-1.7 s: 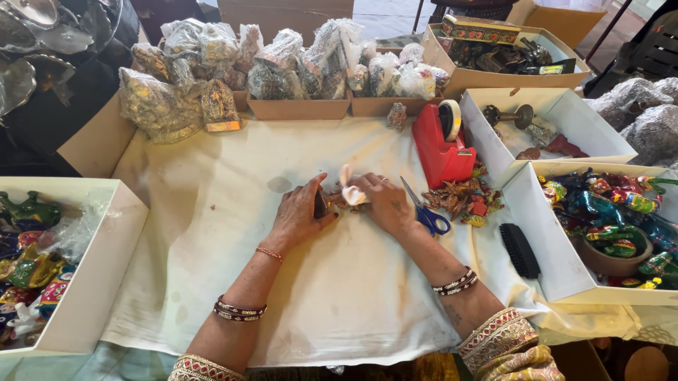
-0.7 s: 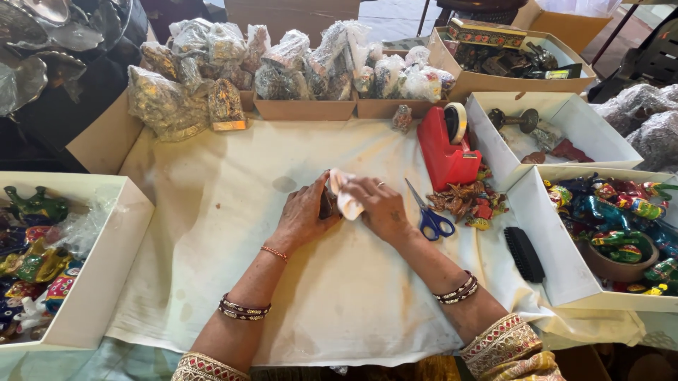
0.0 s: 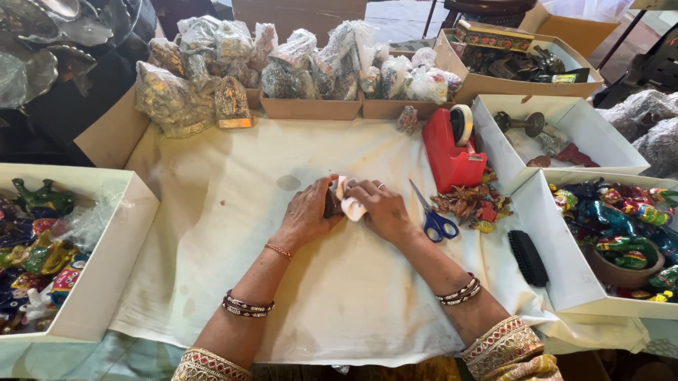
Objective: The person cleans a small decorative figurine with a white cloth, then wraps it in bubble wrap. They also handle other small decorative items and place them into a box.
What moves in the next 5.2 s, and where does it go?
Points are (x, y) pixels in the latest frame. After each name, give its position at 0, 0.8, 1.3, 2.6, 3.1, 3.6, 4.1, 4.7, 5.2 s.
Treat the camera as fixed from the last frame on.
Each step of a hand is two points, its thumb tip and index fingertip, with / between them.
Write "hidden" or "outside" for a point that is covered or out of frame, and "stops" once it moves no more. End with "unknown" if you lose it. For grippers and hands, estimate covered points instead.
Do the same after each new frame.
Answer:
small copper deity figurine: (336, 201) (347, 202) (344, 202) (347, 198) (349, 201) (345, 198) (330, 198) (337, 202) (350, 204)
white cloth: (349, 200) (367, 190) (363, 193) (367, 186) (369, 191) (366, 193) (341, 200) (349, 192) (369, 179)
left hand: (340, 217)/(334, 177) (340, 220)/(333, 179) (340, 216)/(334, 180) (338, 220)/(336, 179) (334, 219)/(335, 180) (338, 216)/(332, 176) (319, 184)/(320, 194) (342, 218)/(329, 180) (346, 217)/(334, 180)
right hand: (359, 209)/(348, 194) (381, 203)/(366, 186) (371, 204)/(361, 186) (383, 198)/(371, 183) (381, 202)/(370, 183) (376, 202)/(364, 188) (350, 206)/(346, 193) (359, 199)/(354, 184) (382, 194)/(371, 180)

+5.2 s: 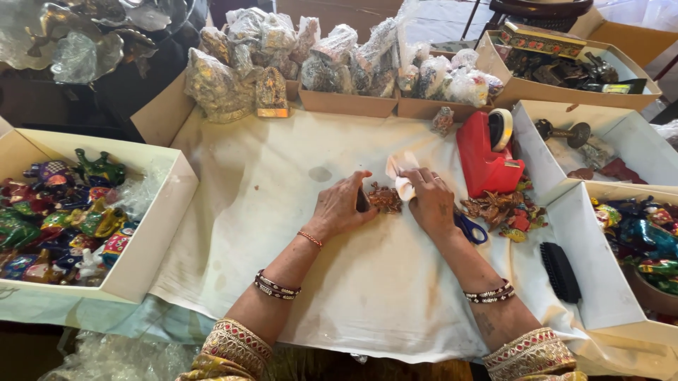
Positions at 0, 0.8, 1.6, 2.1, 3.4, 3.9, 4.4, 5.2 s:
white cloth: (402, 176) (394, 190) (398, 175) (402, 178) (403, 176) (399, 186) (385, 196) (405, 184)
left hand: (376, 212)/(367, 174) (371, 185)/(361, 160) outside (68, 241)/outside (104, 261)/(25, 260) (381, 208)/(375, 166) (379, 214)/(372, 162) (381, 214)/(376, 165)
right hand: (413, 192)/(404, 177) (412, 204)/(396, 183) (411, 190)/(398, 171) (414, 194)/(402, 174) (417, 192)/(404, 172) (406, 200)/(398, 181) (392, 205)/(384, 190) (414, 193)/(404, 179)

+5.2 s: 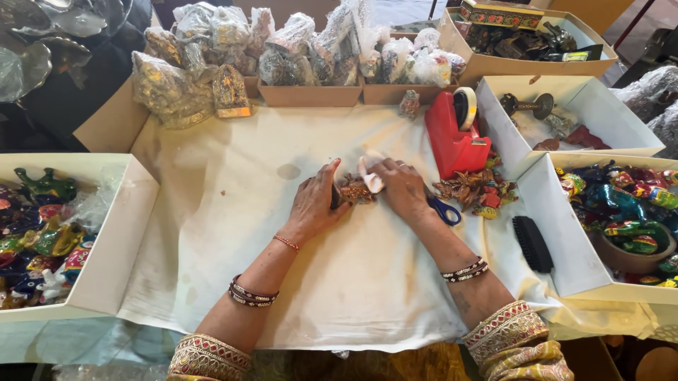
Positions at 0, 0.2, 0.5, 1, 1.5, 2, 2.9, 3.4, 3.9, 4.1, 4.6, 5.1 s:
small copper deity figurine: (354, 193) (352, 192) (349, 195) (344, 196) (344, 196) (352, 194) (340, 189) (347, 184) (355, 189) (355, 187) (343, 176) (347, 182)
white cloth: (370, 175) (366, 171) (360, 181) (355, 184) (357, 188) (367, 173) (360, 176) (373, 163) (380, 164) (394, 147) (392, 153) (401, 157)
left hand: (348, 207)/(337, 159) (348, 208)/(336, 159) (348, 207)/(336, 160) (348, 202)/(336, 160) (350, 204)/(337, 161) (349, 204)/(338, 161) (326, 174)/(325, 187) (347, 193)/(331, 183) (356, 213)/(340, 181) (352, 204)/(335, 179) (330, 173)/(322, 170) (328, 172)/(342, 178)
right hand: (380, 184)/(368, 170) (379, 182)/(369, 165) (363, 196)/(358, 176) (367, 198)/(355, 181) (362, 196)/(358, 180) (377, 184)/(370, 169) (365, 183)/(366, 163) (386, 179)/(374, 160) (390, 183)/(379, 166) (404, 169)/(397, 144) (383, 174)/(384, 143) (361, 182)/(369, 149)

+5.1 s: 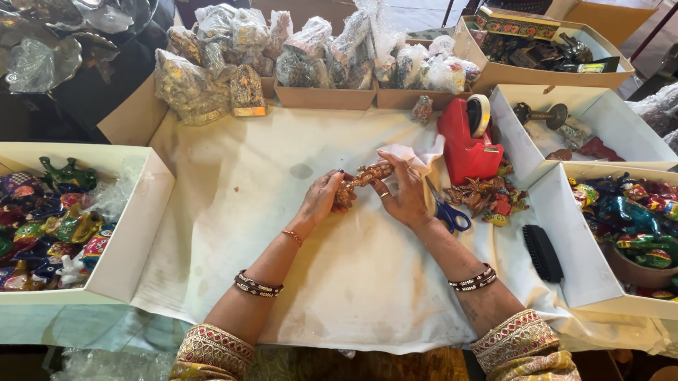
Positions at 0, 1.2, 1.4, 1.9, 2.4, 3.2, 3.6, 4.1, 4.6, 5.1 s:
left hand: (339, 171)/(353, 179) (340, 176)/(340, 171) (344, 178)/(341, 171) (344, 179)/(341, 174) (348, 189)/(340, 171) (351, 199)/(337, 169) (361, 241)/(348, 205) (321, 321)/(322, 307) (164, 342)/(127, 334) (150, 370)/(146, 347)
right hand: (372, 182)/(382, 151) (375, 177)/(377, 165) (375, 176)/(377, 168) (377, 176)/(379, 171) (382, 177)/(377, 168) (372, 185)/(369, 174) (377, 191)/(377, 166) (386, 243)/(379, 209) (374, 300)/(375, 262) (374, 295)/(372, 267)

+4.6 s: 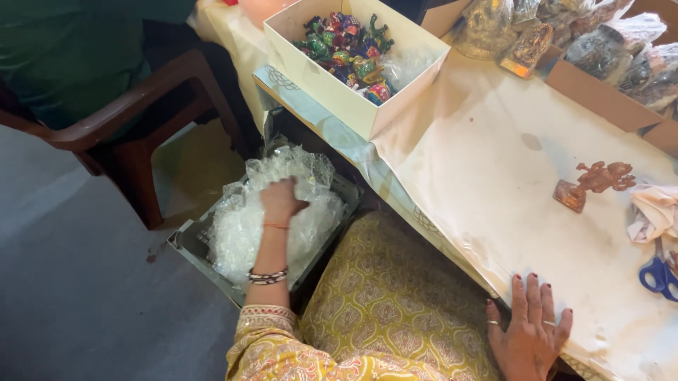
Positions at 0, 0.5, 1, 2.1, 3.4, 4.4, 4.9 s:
small copper deity figurine: (592, 183) (592, 183) (592, 183) (592, 183) (592, 183) (592, 183) (568, 162)
piece of clear bubble wrap: hidden hidden (360, 219) (373, 239) (417, 245) (485, 220) (487, 219)
left hand: (309, 206)/(294, 182) (287, 216)/(293, 200) (360, 231)/(367, 213) (307, 253)/(313, 219) (295, 226)/(288, 208) (570, 196)/(598, 162) (582, 159)/(588, 149)
right hand: (491, 304)/(520, 277) (495, 301)/(514, 278) (406, 273)/(403, 261) (406, 244)/(399, 242) (482, 271)/(475, 262) (522, 235)/(516, 228) (522, 240)/(518, 229)

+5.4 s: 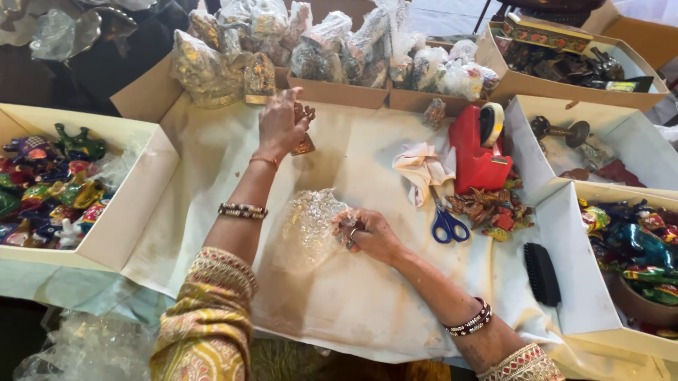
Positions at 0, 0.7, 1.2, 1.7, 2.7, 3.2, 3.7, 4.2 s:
piece of clear bubble wrap: (312, 225) (328, 180) (332, 180) (335, 183) (356, 188) (352, 189) (355, 192) (359, 196)
ornate bronze figurine: (483, 206) (483, 206) (477, 212) (464, 213) stops
left hand: (305, 112)/(303, 96) (327, 166)/(320, 160) (342, 209)/(351, 203) (347, 208)/(361, 199) (345, 213)/(354, 213) (341, 211)/(348, 213) (337, 219)/(338, 221) (345, 207)/(346, 187)
right hand: (354, 237)/(336, 223) (452, 172)/(451, 164) (506, 204)/(509, 197) (501, 175)/(497, 161) (388, 210)/(381, 202) (378, 207)/(371, 198) (386, 216)/(371, 203) (370, 222)/(367, 198)

